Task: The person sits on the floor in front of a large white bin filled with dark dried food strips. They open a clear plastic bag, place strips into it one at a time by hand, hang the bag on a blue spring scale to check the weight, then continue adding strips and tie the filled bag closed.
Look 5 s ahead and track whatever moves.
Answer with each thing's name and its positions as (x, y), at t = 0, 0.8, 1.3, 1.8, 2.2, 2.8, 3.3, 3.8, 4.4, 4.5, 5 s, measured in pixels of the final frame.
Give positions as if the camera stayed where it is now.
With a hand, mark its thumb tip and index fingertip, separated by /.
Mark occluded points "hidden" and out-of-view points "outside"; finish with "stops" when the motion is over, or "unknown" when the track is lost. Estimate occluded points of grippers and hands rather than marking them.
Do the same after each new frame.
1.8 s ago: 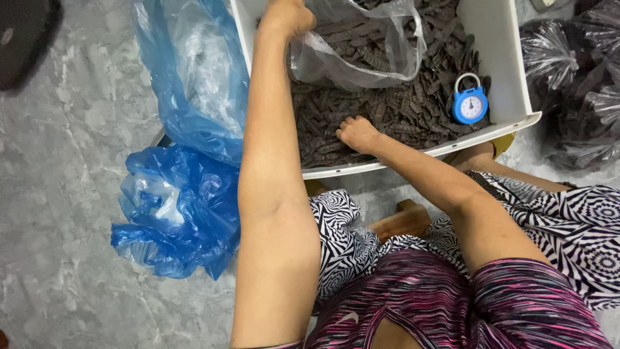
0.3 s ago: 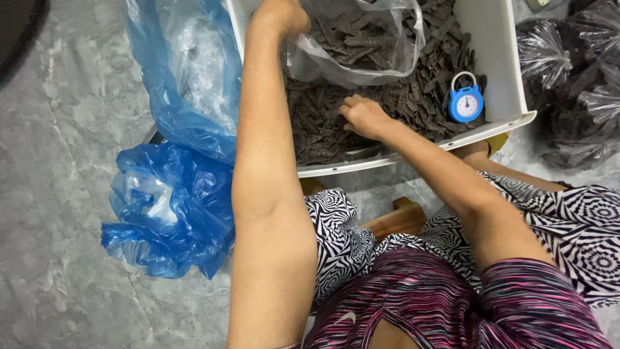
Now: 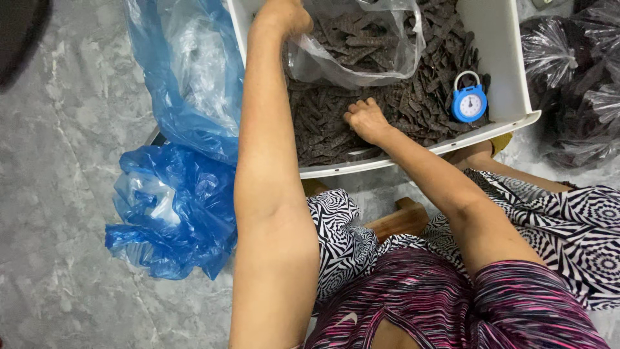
clear plastic bag: (356, 42) (356, 40) (353, 41) (352, 38) (351, 39) (349, 40) (339, 35) (346, 41) (349, 42) (355, 40) (357, 44)
handful of dark dried strips: hidden hidden hidden hidden hidden (349, 118) (378, 62) (370, 12) hidden hidden hidden
left hand: (306, 28)/(303, 16) (307, 29)/(304, 18) (304, 30)/(303, 8) (304, 26)/outside (300, 30)/outside (303, 29)/outside (302, 31)/outside (301, 57)/(302, 8) (300, 46)/(297, 3) (297, 43)/(296, 8) (301, 36)/(298, 12)
right hand: (351, 124)/(350, 118) (341, 121)/(339, 106) (343, 136)/(338, 124) (350, 152)/(345, 130) (353, 141)/(354, 139) (351, 118)/(344, 112) (363, 70)/(364, 61) (349, 7)/(352, 1) (347, 54)/(348, 48) (343, 93)/(342, 89) (371, 126)/(371, 125)

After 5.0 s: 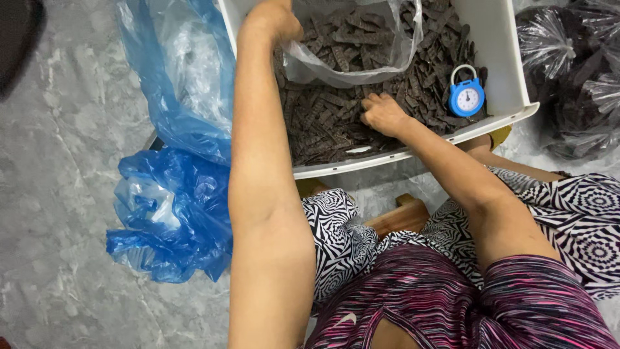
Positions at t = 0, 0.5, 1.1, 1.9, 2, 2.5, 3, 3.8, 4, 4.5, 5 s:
handful of dark dried strips: hidden hidden hidden hidden hidden hidden hidden (375, 15) (359, 48) hidden hidden
left hand: (296, 34)/(292, 11) (296, 37)/(291, 14) (297, 38)/(293, 10) (301, 37)/(298, 18) (302, 34)/(300, 14) (303, 35)/(299, 10) (301, 37)/(299, 2) (294, 40)/outside (296, 39)/outside (296, 35)/(293, 10) (300, 35)/(298, 13)
right hand: (369, 123)/(370, 122) (336, 119)/(334, 114) (336, 106)/(336, 97) (325, 107)/(325, 102) (326, 107)/(325, 103) (329, 129)/(326, 122) (326, 137)/(326, 129) (357, 38)/(361, 24) (356, 25)/(359, 1) (358, 120)/(348, 116) (347, 119)/(344, 114)

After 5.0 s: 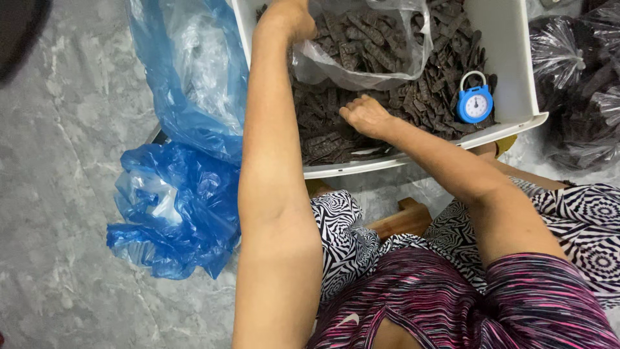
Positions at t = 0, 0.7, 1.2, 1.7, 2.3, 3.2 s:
clear plastic bag: (361, 44) (362, 42) (364, 43) (375, 52) (375, 52) (364, 47)
right hand: (351, 119)/(348, 114) (319, 146)/(320, 127) (347, 124)/(349, 119) (368, 108)/(375, 95) (345, 126)/(342, 108) (386, 115)/(378, 108)

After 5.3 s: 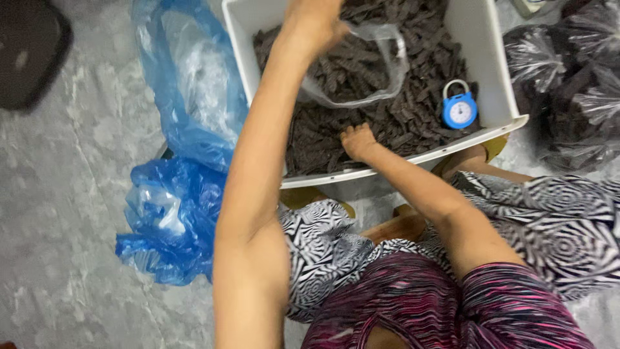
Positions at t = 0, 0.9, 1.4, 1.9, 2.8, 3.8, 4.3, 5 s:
clear plastic bag: (351, 66) (351, 66) (351, 66) (351, 66) (354, 65) (340, 85) (334, 99) (333, 93)
right hand: (348, 145)/(345, 136) (328, 148)/(327, 146) (326, 133)/(324, 128) (339, 144)/(343, 127) (333, 143)/(326, 127) (405, 45)/(406, 34) (396, 94)/(406, 74) (367, 40)/(356, 11)

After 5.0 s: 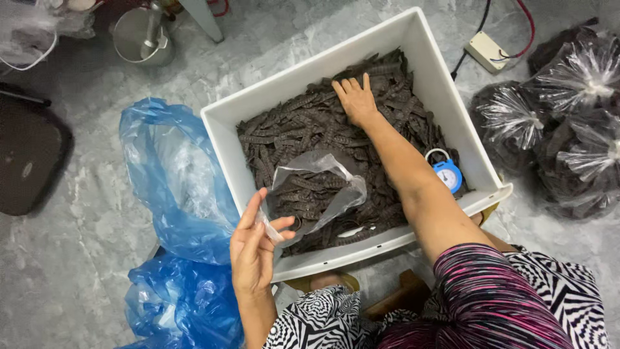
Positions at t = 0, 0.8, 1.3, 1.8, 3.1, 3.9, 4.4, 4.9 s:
clear plastic bag: (312, 194) (315, 197) (316, 195) (318, 194) (333, 174) (363, 114) (353, 122) (368, 119)
handful of dark dried strips: hidden hidden hidden (396, 81) (333, 126) hidden hidden hidden
left hand: (261, 221)/(259, 193) (265, 225)/(263, 195) (267, 226)/(265, 195) (268, 225)/(266, 194) (286, 154)/(288, 129) (314, 93)/(310, 82) (300, 61)/(301, 60) (329, 46)/(340, 46)
right hand: (349, 101)/(333, 78) (366, 106)/(379, 89) (368, 136)/(370, 104) (381, 92)/(387, 85) (315, 136)/(321, 125) (352, 144)/(353, 141) (341, 174)/(338, 159) (355, 192)/(346, 184)

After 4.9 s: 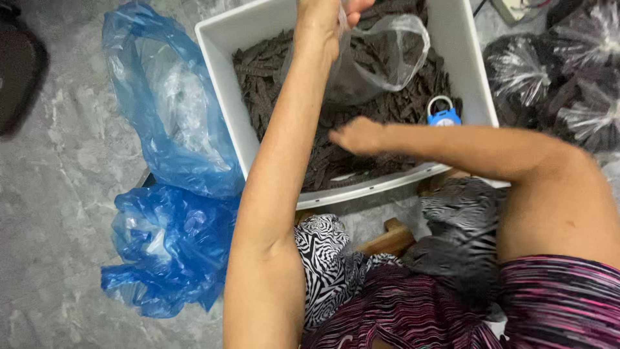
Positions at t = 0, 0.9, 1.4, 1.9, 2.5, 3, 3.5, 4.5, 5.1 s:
clear plastic bag: (373, 60) (351, 65) (350, 67) (351, 66) (355, 62) (354, 62) (360, 58) stops
left hand: outside outside outside outside (318, 17)/(309, 6) (314, 33)/(303, 28) (322, 30)/(311, 21) (318, 35)/(306, 24) (315, 40)/(301, 27)
right hand: (348, 145)/(340, 137) (394, 120)/(392, 108) (379, 123)/(378, 117) (367, 145)/(344, 119) (373, 127)/(367, 123) (355, 62)/(351, 38) (349, 160)/(335, 132) (361, 134)/(358, 122) (377, 143)/(376, 137)

